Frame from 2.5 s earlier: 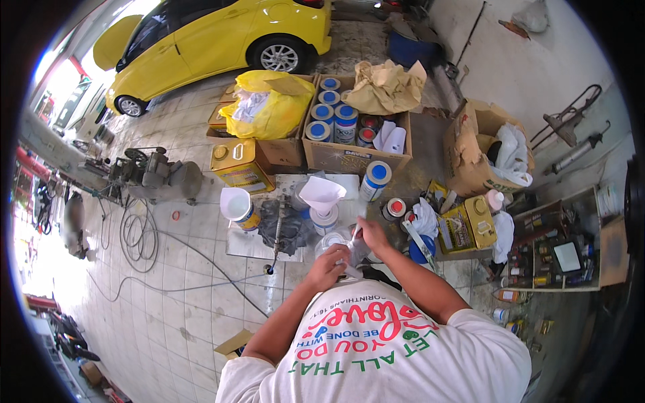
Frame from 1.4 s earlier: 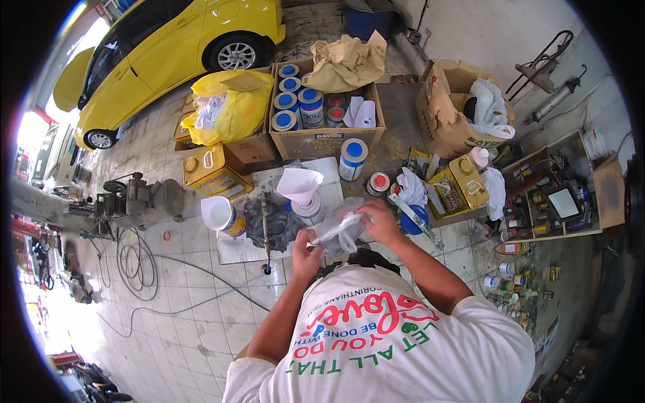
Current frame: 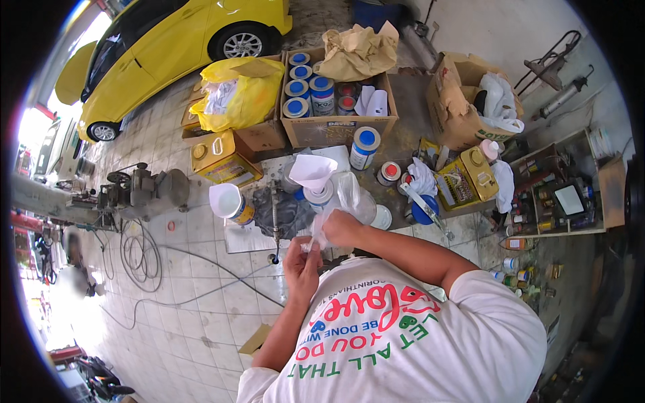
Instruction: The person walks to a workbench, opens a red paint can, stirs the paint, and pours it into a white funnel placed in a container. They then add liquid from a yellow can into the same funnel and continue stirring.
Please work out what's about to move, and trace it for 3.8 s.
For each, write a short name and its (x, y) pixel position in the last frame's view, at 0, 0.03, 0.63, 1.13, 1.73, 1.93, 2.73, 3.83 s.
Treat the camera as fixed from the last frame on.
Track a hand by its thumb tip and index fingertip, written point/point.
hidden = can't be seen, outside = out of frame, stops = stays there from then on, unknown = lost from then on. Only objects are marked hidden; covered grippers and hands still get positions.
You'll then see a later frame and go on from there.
translucent plastic bag: (345, 205) (346, 205) (344, 217) (345, 224) (345, 223) (345, 225) (358, 220) (358, 219)
small silver tin: hidden hidden hidden hidden (360, 228) (363, 228) (370, 169) (369, 179)
left hand: (314, 245)/(314, 242) (314, 246)/(313, 242) (304, 248)/(307, 241) (296, 243)/(302, 239) (300, 244)/(309, 242) (302, 246)/(311, 242) (312, 264)/(319, 243) (320, 267)/(329, 236)
right hand: (330, 235)/(325, 232) (329, 235)/(325, 231) (334, 244)/(328, 230) (354, 247)/(347, 222) (371, 250)/(361, 235) (368, 243)/(363, 227) (363, 173)/(372, 162) (350, 246)/(348, 245)

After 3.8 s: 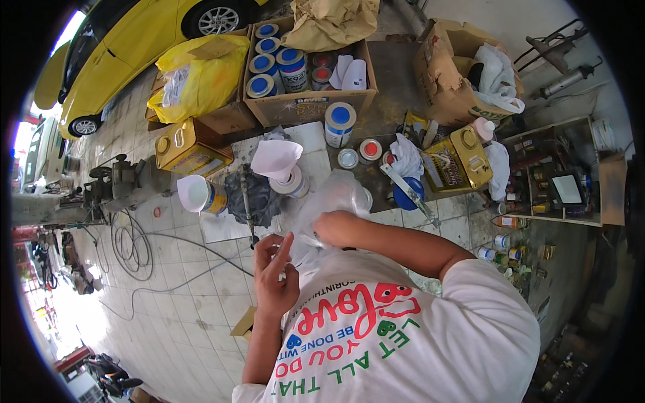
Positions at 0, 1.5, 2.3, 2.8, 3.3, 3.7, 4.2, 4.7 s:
translucent plastic bag: (331, 209) (329, 215) (333, 206) (343, 212) (326, 213) (331, 210) (326, 209) (310, 221)
left hand: (287, 267)/(293, 236) (289, 272)/(296, 245) (295, 209)/(298, 200) (303, 207)/(310, 198) (272, 226)/(280, 226) (286, 218)/(296, 218) (274, 239)/(284, 237) (260, 238)/(268, 226)
right hand: (325, 236)/(323, 233) (319, 245)/(306, 236) (330, 224)/(320, 214) (336, 223)/(327, 211) (331, 235)/(313, 225) (318, 240)/(307, 230) (305, 233)/(296, 227) (324, 238)/(312, 224)

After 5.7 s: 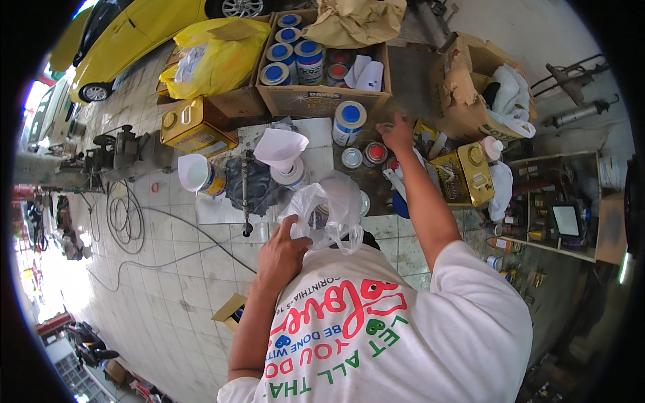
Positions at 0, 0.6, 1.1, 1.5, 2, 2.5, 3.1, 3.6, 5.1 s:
translucent plastic bag: (326, 212) (332, 203) (330, 205) (322, 213) (333, 213) (336, 208) (331, 210) (328, 210) (341, 201)
small silver tin with dark top: hidden hidden hidden (319, 225) (408, 123) stops
small paint-stained brush: hidden hidden hidden hidden hidden hidden (409, 124) (404, 139) (404, 139)
left hand: (304, 252)/(308, 245) (297, 256)/(305, 250) (283, 249)/(290, 245) (277, 242)/(281, 237) (293, 245)/(297, 220) (323, 241)/(303, 203) (314, 238)/(310, 220) (304, 241)/(305, 229) (323, 222)/(319, 195)
right hand: (378, 128)/(387, 116) (311, 234)/(311, 228) (320, 230)/(320, 225) (332, 234)/(314, 216) (419, 141)/(412, 106) (409, 128)/(401, 114) (411, 121)/(412, 102) (426, 140)/(433, 125) (334, 226)/(340, 194)

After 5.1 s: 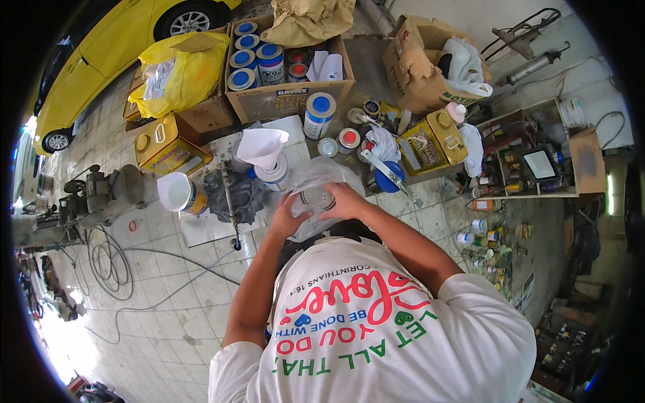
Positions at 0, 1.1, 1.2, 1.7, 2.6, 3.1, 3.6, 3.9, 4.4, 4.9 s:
translucent plastic bag: (321, 193) (306, 197) (312, 194) (375, 87) (370, 61) stops
paint can with grey metal lid: (317, 198) (317, 199) (337, 204) (433, 197) (368, 187) (303, 204) (307, 207) (318, 206) (317, 224) (295, 202)
white and blue paint can: (273, 171) (273, 171) (273, 171) (273, 171) (273, 171) (273, 171) (272, 167) (303, 161) (355, 169) (354, 168)
white paper strainer funnel: (262, 147) (262, 147) (262, 147) (262, 147) (262, 147) (262, 147) (264, 141) (311, 130) (368, 146) (375, 145)
left hand: (311, 215)/(300, 190) (300, 218)/(294, 201) (302, 216)/(301, 201) (366, 64)/(357, 50) (353, 107)/(347, 97) (252, 225)/(244, 220) (291, 173)/(254, 158) (320, 174)/(294, 146) (357, 187)/(346, 148) (243, 204)/(236, 198)
right hand: (322, 216)/(320, 185) (322, 217)/(324, 173) (344, 226)/(346, 174) (429, 231)/(434, 178) (362, 213)/(355, 174) (309, 225)/(293, 193) (312, 227)/(298, 196) (318, 231)/(307, 198) (317, 241)/(308, 212) (298, 222)/(286, 191)

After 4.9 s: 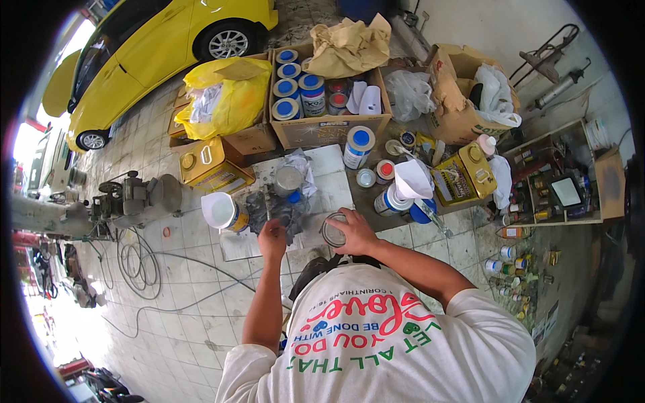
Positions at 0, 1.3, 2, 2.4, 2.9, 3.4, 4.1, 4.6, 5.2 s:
paint can with grey metal lid: (336, 229) hidden (331, 204) stops
metal spray gun with cup: (276, 191) (287, 236) (271, 204) (277, 195) (272, 198) (274, 200) (274, 200) (274, 200) (270, 208)
round whitish spray cup lid: (288, 177) (287, 204) (338, 191) (364, 226) (352, 218) stops
white paper cone strainer: (370, 100) (370, 100) (370, 100) (370, 100) (370, 100) (370, 100) (359, 98) (282, 168) (284, 194)
left hand: (285, 226)/(279, 219) (277, 238)/(270, 232) (265, 212)/(256, 209) (271, 211)/(259, 201) (272, 229)/(256, 214) (261, 238)/(255, 227) (244, 279)/(242, 275) (268, 219)/(265, 204) (277, 216)/(281, 204)
right hand: (337, 248)/(327, 218) (297, 198)/(281, 193) (356, 177)/(348, 178) (383, 218)/(376, 217) (361, 212)/(365, 213) (343, 203)/(350, 188) (362, 98)/(367, 95) (296, 187)/(295, 187) (343, 226)/(346, 223)

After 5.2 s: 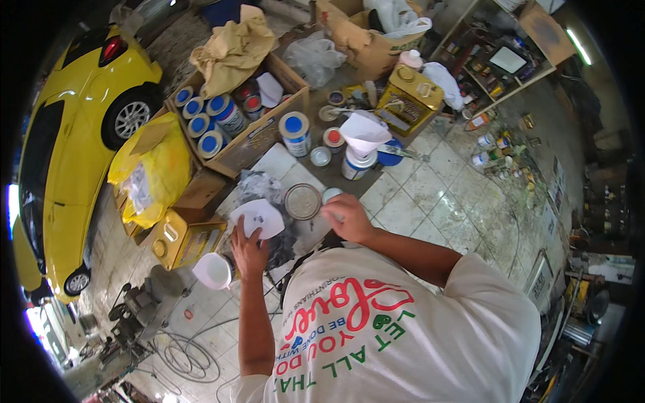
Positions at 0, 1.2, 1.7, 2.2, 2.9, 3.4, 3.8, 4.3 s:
paint can with grey metal lid: (302, 201) (302, 201) (302, 201) (305, 201) (310, 201) (306, 201) (315, 207) (312, 205)
long flat metal stirring blade: (399, 151) (399, 151) (399, 151) (399, 151) (401, 149) (392, 174) (381, 203) (363, 202)
left hand: (264, 242)/(260, 229) (265, 225)/(259, 216) (314, 215)/(314, 187) (312, 217)/(307, 186) (313, 217)/(304, 187) (316, 217)/(299, 184) (322, 226)/(311, 192) (322, 221)/(309, 189)
right hand: (326, 214)/(327, 209) (299, 220)/(291, 212) (333, 222)/(333, 198) (303, 225)/(306, 181) (418, 152)/(413, 152) (419, 147)/(418, 143) (330, 194)/(334, 194) (326, 196)/(328, 194)

